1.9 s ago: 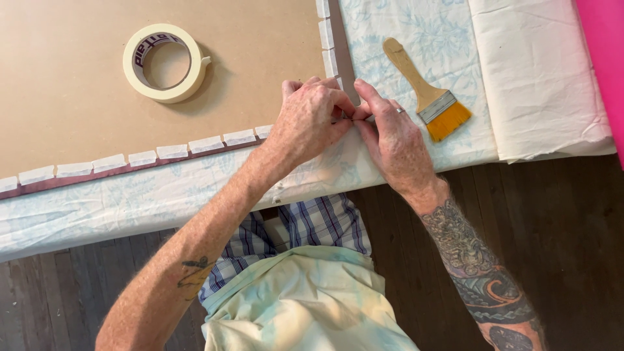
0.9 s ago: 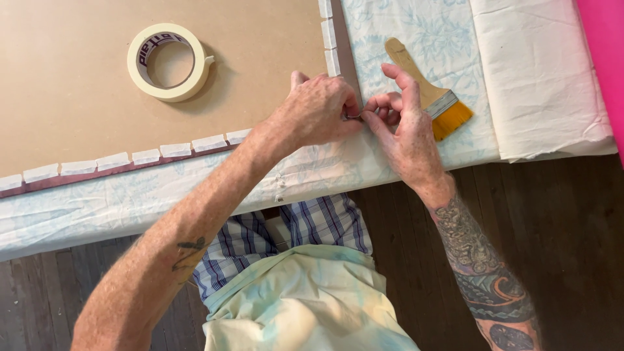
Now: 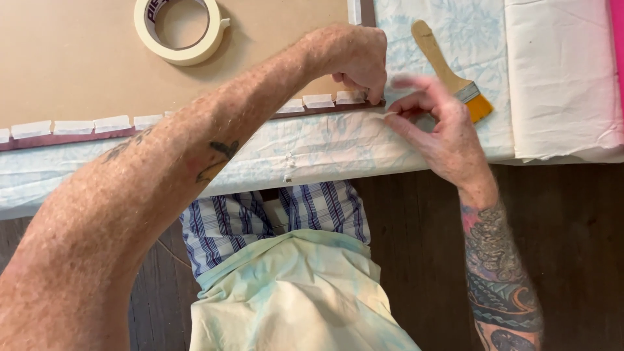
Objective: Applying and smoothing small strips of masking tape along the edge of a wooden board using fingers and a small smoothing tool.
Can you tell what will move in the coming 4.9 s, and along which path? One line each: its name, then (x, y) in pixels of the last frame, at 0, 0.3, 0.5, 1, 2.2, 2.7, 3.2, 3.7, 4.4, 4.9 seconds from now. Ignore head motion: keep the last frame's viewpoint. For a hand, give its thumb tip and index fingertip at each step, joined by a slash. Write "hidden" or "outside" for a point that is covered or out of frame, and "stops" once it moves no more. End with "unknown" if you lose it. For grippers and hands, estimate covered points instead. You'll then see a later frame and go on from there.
small strip of masking tape: (387, 116) (383, 115) (381, 115) (371, 103) (376, 102) (375, 104) (379, 104) (383, 103) stops
left hand: (369, 99)/(362, 86) (370, 100)/(362, 82) (371, 101)/(362, 78) (367, 98)/(363, 75) (368, 100)/(363, 85) (368, 97)/(370, 100) (380, 107)/(368, 109) (373, 108)/(373, 109) (373, 101)/(373, 106) (374, 100)/(373, 105)
right hand: (387, 119)/(398, 85) (388, 113)/(386, 110) (378, 115)/(400, 88) (374, 106)/(407, 97) (379, 104)/(409, 106) (380, 103)/(405, 104) (381, 102)/(400, 101) (383, 106)/(400, 91) (388, 102)/(396, 84) (386, 105)/(396, 84)

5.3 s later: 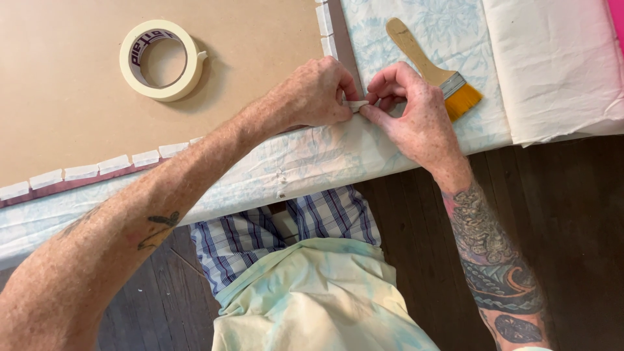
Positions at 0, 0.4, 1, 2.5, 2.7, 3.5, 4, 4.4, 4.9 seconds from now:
left hand: (347, 113)/(354, 110) (357, 110)/(355, 110) (356, 108)/(347, 109) (360, 98)/(338, 110) (357, 97)/(342, 107) (344, 96)/(343, 100) (347, 99)/(344, 104) stops
right hand: (359, 110)/(371, 94) (360, 111)/(372, 95) (360, 114)/(361, 93) (350, 101)/(369, 105) (350, 102)/(370, 103) (355, 102)/(365, 101) stops

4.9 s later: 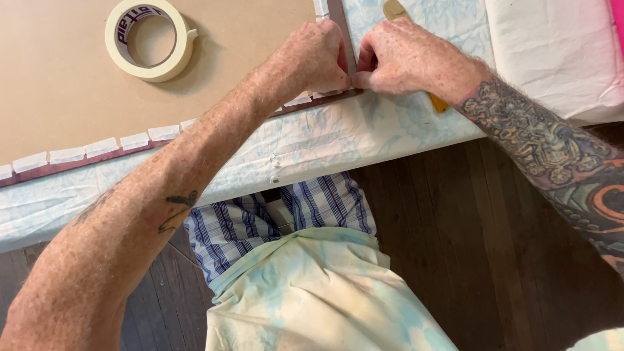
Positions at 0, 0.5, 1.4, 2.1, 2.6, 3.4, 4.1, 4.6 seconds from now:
left hand: (343, 83)/(341, 82) (343, 128)/(339, 93) (372, 143)/(346, 85) (377, 144)/(347, 80) (383, 149)/(352, 77) (386, 151)/(349, 73) (390, 151)/(348, 76) (379, 135)/(339, 77)
right hand: (355, 82)/(367, 85) (353, 84)/(363, 87) (351, 81)/(365, 88) (348, 86)/(374, 86) (375, 58)/(393, 60) (378, 57)/(366, 69) (373, 85)/(359, 67) (370, 80)/(361, 66)

